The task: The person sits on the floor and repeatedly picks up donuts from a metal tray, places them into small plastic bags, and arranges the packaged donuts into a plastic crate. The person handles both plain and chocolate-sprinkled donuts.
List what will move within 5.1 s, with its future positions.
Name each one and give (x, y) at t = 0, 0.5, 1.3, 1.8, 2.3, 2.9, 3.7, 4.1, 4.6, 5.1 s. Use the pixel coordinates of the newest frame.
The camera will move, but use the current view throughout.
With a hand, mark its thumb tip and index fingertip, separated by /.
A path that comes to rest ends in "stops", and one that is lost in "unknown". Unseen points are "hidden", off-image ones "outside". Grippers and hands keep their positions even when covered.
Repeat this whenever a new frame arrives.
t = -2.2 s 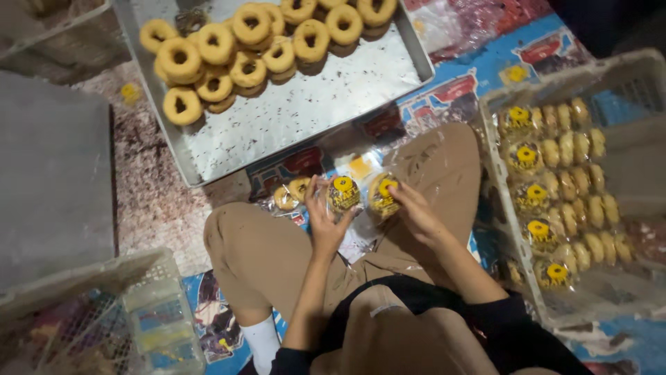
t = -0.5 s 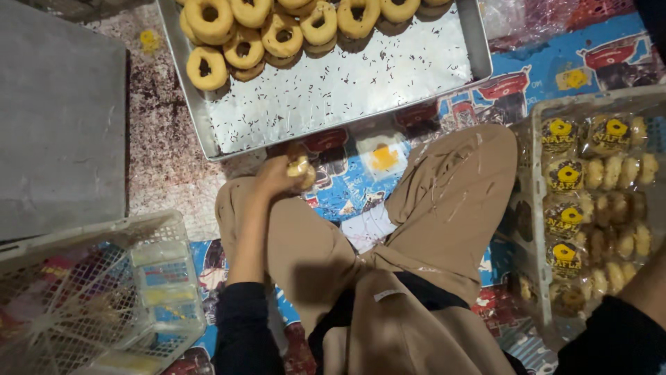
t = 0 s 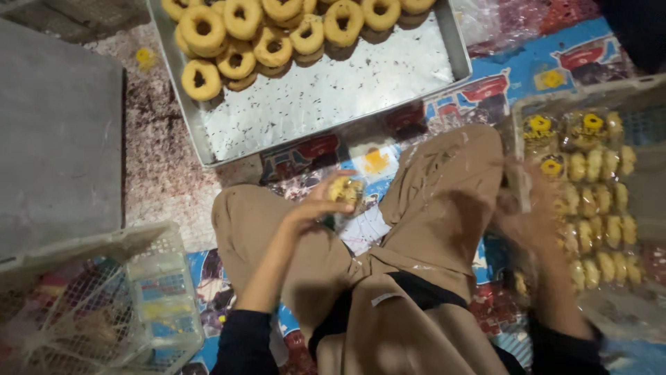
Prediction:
pair of bagged donuts: (343, 192) (575, 172) (585, 156) (593, 178) stops
chocolate-sprinkled donut: (283, 4) (283, 4) (283, 4) (283, 4) (283, 4) (283, 4) (266, 219) (270, 211) (309, 290) (278, 302)
small clear plastic bag with yellow label: hidden hidden hidden (375, 163) (368, 170) (277, 196) (238, 204) (261, 220) (303, 306) (273, 302)
left hand: (347, 211)/(350, 179) (422, 251)/(431, 202) (319, 198)/(334, 190) (292, 213)/(299, 207) (275, 233)/(281, 223) (252, 171)/(269, 158) (222, 198)/(227, 179) (288, 199)/(260, 168) (323, 263)/(316, 261) (268, 239)/(274, 236)
right hand: (466, 213)/(505, 151) (543, 177)/(593, 164) (558, 166)/(594, 153) (418, 171)/(420, 161) (348, 148)/(344, 132) (310, 224)/(289, 193) (288, 236)/(285, 200) (301, 213)/(297, 194) (347, 254)/(334, 240) (412, 177)/(408, 162)

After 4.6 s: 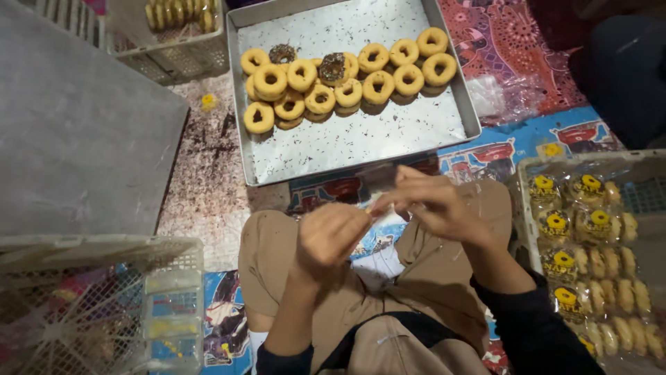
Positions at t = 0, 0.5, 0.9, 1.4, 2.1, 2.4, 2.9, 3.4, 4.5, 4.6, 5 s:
chocolate-sprinkled donut: (370, 211) (336, 238) (306, 224) (290, 229) (343, 200) stops
chocolate-sprinkled donut: (334, 68) (334, 68) (334, 68) (334, 68) (334, 68) (334, 68) (339, 70) (335, 193) (369, 200) (368, 201) (345, 236)
small clear plastic bag with yellow label: (370, 211) (335, 232) (311, 221) (292, 228) (343, 200) stops
small clear plastic bag with yellow label: hidden (392, 206) (392, 206) (392, 206) (384, 199) (412, 171) (253, 196) (286, 189) (369, 203) (368, 203) (341, 235)
left hand: (369, 221)/(366, 214) (323, 205)/(326, 205) (286, 206)/(288, 206) (272, 230)/(269, 235) (371, 192)/(358, 196) (431, 213)/(425, 187) (232, 207)/(245, 198) (267, 187)/(287, 165) (370, 235)/(367, 225) (370, 234)/(368, 226) (322, 237)/(321, 232)
right hand: (389, 216)/(381, 200) (433, 200)/(430, 188) (319, 219)/(318, 204) (307, 225)/(305, 231) (388, 200)/(388, 198) (406, 221)/(402, 196) (332, 86)/(350, 56) (345, 209)/(365, 165) (394, 219)/(381, 216) (384, 242)/(380, 228) (438, 193)/(431, 179)

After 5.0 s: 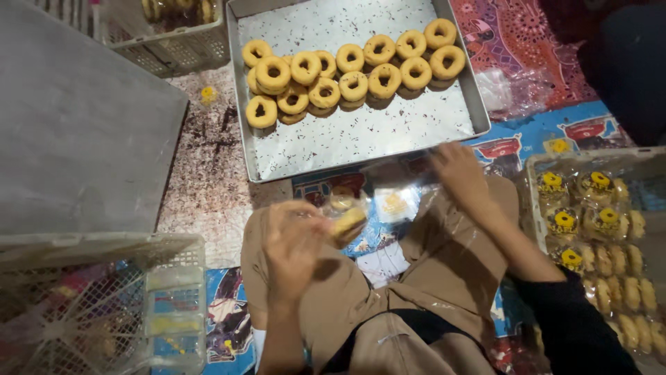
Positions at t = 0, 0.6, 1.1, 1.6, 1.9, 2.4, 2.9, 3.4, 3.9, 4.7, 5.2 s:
chocolate-sprinkled donut: (347, 224) (310, 245) (324, 201) (342, 193) stops
chocolate-sprinkled donut: (305, 67) (305, 67) (305, 67) (305, 67) (314, 71) (333, 192) (322, 181) (386, 222) (385, 224) (311, 242) (324, 207)
small clear plastic bag with yellow label: (343, 222) (309, 245) (324, 200) (342, 193) stops
small clear plastic bag with yellow label: (394, 203) (394, 203) (392, 197) (429, 166) (264, 187) (278, 178) (307, 180) (386, 220) (385, 223) (311, 243) (324, 206)
left hand: (324, 226)/(323, 221) (294, 243)/(290, 255) (338, 195)/(324, 196) (413, 203)/(410, 188) (253, 185)/(266, 179) (260, 184)/(271, 172) (321, 181)/(299, 162) (375, 211)/(369, 205) (373, 228)/(377, 220) (296, 246)/(281, 243) (338, 199)/(322, 197)
right hand: (439, 183)/(433, 169) (325, 246)/(326, 253) (383, 182)/(383, 173) (398, 190)/(417, 160) (312, 106)/(304, 71) (333, 217)/(337, 170) (338, 206)/(360, 158) (404, 194)/(393, 172) (389, 227)/(391, 218) (329, 243)/(331, 252) (387, 193)/(401, 195)

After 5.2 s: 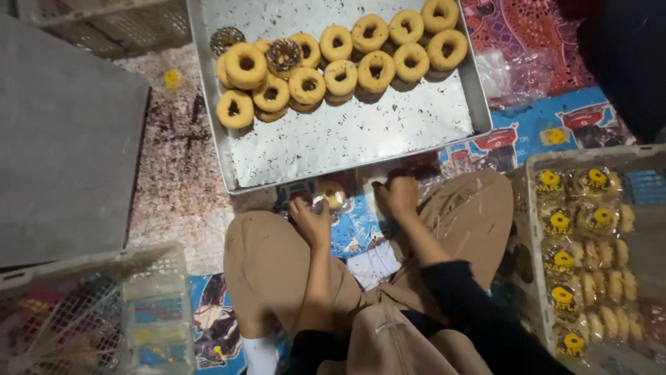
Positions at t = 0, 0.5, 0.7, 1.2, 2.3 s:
chocolate-sprinkled donut: (310, 205) (330, 192) (330, 192) (330, 192) hidden
chocolate-sprinkled donut: (283, 55) (283, 55) (283, 55) (271, 59) (333, 243)
small clear plastic bag with yellow label: (310, 205) (330, 192) (330, 192) (330, 192) hidden
small clear plastic bag with yellow label: (381, 196) (385, 187) (398, 195) (199, 222) (339, 273)
left hand: (325, 198)/(307, 197) (389, 195)/(362, 172) (435, 209)/(441, 201) (189, 224)/(203, 207) (316, 219)/(349, 205)
right hand: (377, 186)/(391, 187) (402, 196)/(396, 188) (415, 217)/(408, 202) (274, 93)/(287, 40) (366, 252)/(336, 217)

